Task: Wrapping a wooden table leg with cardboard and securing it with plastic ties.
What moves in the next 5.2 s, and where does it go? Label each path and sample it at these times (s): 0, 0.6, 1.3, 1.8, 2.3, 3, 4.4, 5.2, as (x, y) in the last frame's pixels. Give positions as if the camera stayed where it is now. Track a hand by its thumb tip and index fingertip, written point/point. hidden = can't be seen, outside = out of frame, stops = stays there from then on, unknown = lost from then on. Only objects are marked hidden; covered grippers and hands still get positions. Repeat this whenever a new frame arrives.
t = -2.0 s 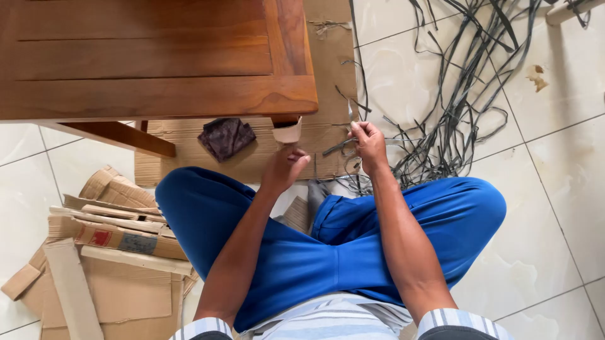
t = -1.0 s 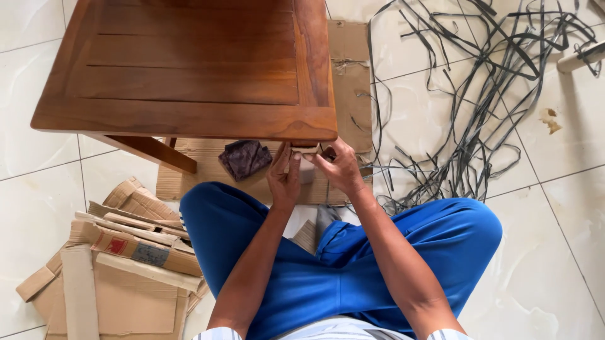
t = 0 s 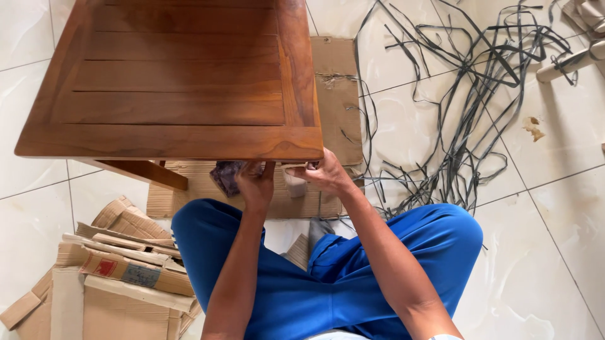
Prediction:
dark grey plastic tie: hidden (287, 167) (293, 168) (306, 175) (307, 180) (305, 174) stops
left hand: (272, 157)/(270, 155) (283, 174)/(287, 178) (289, 176)/(293, 179) (299, 172)/(300, 174) (303, 175)/(304, 177) (309, 183)/(306, 176) (299, 173)/(299, 170) (302, 182)/(302, 187)
right hand: (286, 171)/(298, 162) (293, 166)/(307, 161) (295, 165)/(307, 148) (311, 174)/(308, 177) (312, 190)/(308, 188) (312, 184)/(306, 173) (306, 174)/(308, 171) (319, 176)/(316, 175)

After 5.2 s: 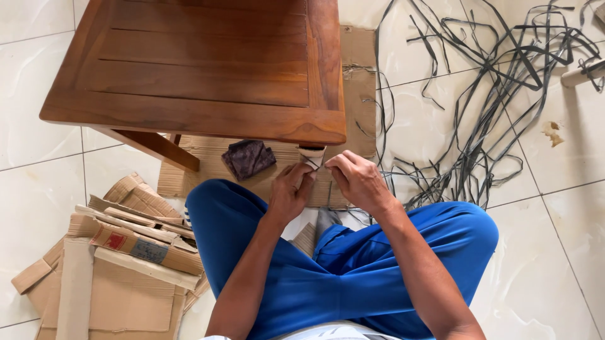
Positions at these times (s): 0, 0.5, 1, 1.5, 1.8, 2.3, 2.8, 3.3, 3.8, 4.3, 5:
left hand: (314, 173)/(314, 178) (308, 172)/(311, 175) (310, 173)/(315, 176) (297, 167)/(304, 165) (304, 172)/(312, 170) (306, 166)/(312, 170) (311, 162)/(318, 158) (314, 161)/(316, 159) (312, 161)/(315, 158) (310, 163)/(315, 159) (306, 163)/(309, 165)
right hand: (332, 168)/(329, 167) (335, 153)/(332, 153) (333, 164)/(329, 160) (334, 155)/(330, 154) (329, 159)/(326, 156) (313, 167)/(312, 163) (319, 166)/(321, 167) (321, 166)/(326, 162) (318, 164)/(318, 159) (316, 166)/(315, 163) (314, 173)/(315, 166)

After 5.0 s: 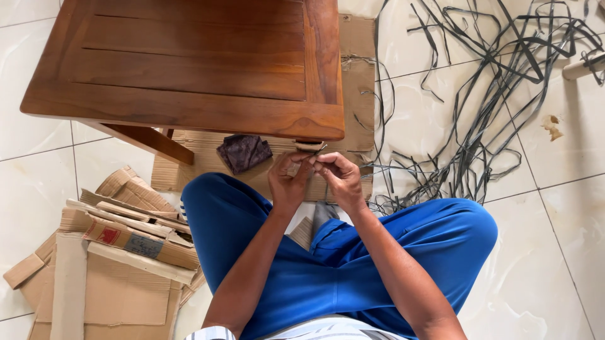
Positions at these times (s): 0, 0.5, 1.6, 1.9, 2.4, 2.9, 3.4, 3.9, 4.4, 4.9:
dark grey plastic tie: hidden hidden hidden (336, 210) (351, 207) (359, 203) (334, 187) (336, 192) (338, 123) (289, 132)
left hand: (308, 156)/(311, 157) (307, 150)/(310, 153) (336, 191)/(335, 188) (335, 218)/(331, 214) (353, 208)/(351, 207) (347, 206)/(345, 203) (332, 183)/(332, 188) (337, 186)/(339, 188) (293, 164)/(290, 161) (287, 135)/(287, 131)
right hand: (316, 166)/(317, 158) (320, 161)/(322, 161) (328, 198)/(327, 194) (341, 202)/(349, 198) (351, 207)/(357, 197) (382, 191)/(384, 190) (335, 194)/(330, 195) (351, 175)/(345, 177) (335, 126)/(331, 117) (323, 124)/(321, 127)

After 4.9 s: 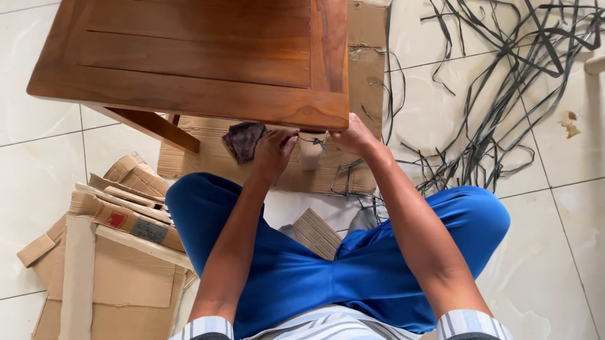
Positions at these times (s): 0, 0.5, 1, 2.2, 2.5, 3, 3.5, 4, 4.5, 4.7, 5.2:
dark grey plastic tie: (298, 133) (304, 158) (320, 170) (324, 173) (324, 174) (320, 176) (323, 175) (320, 164) (320, 160) (313, 153) (313, 159)
left hand: (295, 136)/(296, 132) (307, 160)/(307, 163) (314, 159)/(312, 163) (317, 168)/(312, 175) (323, 166)/(318, 173) (324, 167)/(320, 173) (324, 177)/(319, 171) (323, 175)/(323, 177) (316, 163)/(315, 166) (318, 164)/(315, 168) (318, 171)/(317, 169)
right hand: (332, 125)/(330, 128) (338, 145)/(336, 146) (323, 169)/(321, 169) (328, 177)/(325, 175) (328, 181)/(326, 177) (326, 179)/(329, 170) (331, 174)/(328, 172) (331, 166)/(331, 168) (327, 165)/(326, 166) (324, 165)/(325, 162) (329, 168)/(326, 165)

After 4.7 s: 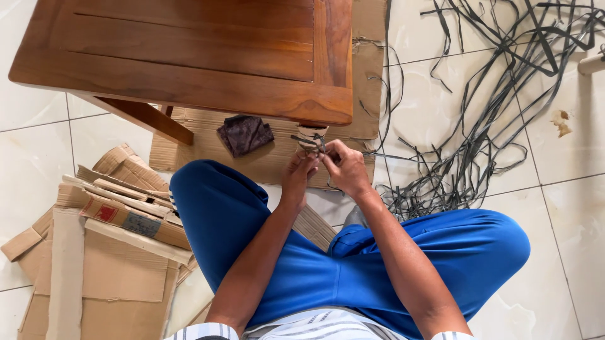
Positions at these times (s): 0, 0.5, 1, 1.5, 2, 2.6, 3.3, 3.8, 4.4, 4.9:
dark grey plastic tie: (310, 144) (311, 151) (317, 149) (318, 146) (319, 149) (319, 152) (329, 152) (319, 146) stops
left hand: (315, 156)/(311, 160) (315, 162)/(314, 161) (306, 160)/(305, 164) (304, 162)/(306, 163) (309, 165)/(316, 162) (304, 152)/(313, 154) (317, 149)/(317, 152) (316, 149)/(316, 149) (313, 151)/(313, 151) (318, 152)/(317, 147)
right hand: (321, 157)/(323, 154) (327, 160)/(324, 158) (333, 144)/(331, 140) (333, 138)/(333, 135) (327, 152)/(325, 146) (318, 157)/(319, 156) (318, 156)/(318, 157) (319, 152)/(319, 150) (320, 154)/(317, 147) (318, 158)/(313, 152)

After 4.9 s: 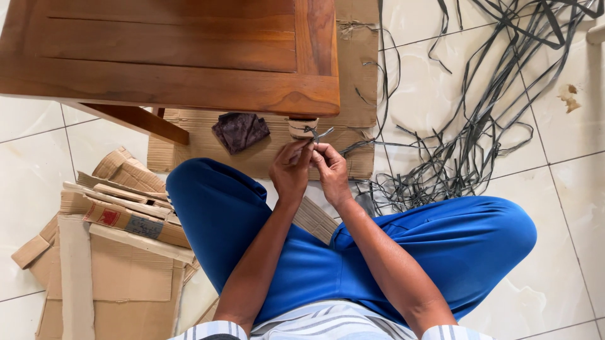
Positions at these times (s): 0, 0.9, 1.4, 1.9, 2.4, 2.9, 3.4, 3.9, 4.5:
dark grey plastic tie: hidden hidden hidden hidden (353, 187) (355, 187) (362, 177) (347, 157) (308, 134)
left hand: (313, 147)/(310, 142) (311, 144)/(311, 144) (314, 150)/(311, 146) (328, 169)/(324, 168) (343, 192)/(341, 189) (344, 191)/(342, 188) (359, 181)/(360, 182) (324, 168)/(321, 167) (270, 146)/(274, 125)
right hand: (313, 152)/(309, 146) (311, 155)/(310, 156) (313, 163)/(312, 159) (320, 176)/(317, 168) (363, 190)/(361, 189) (373, 178)/(375, 177) (367, 175)/(366, 173) (375, 150)/(376, 152) (312, 129)/(307, 130)

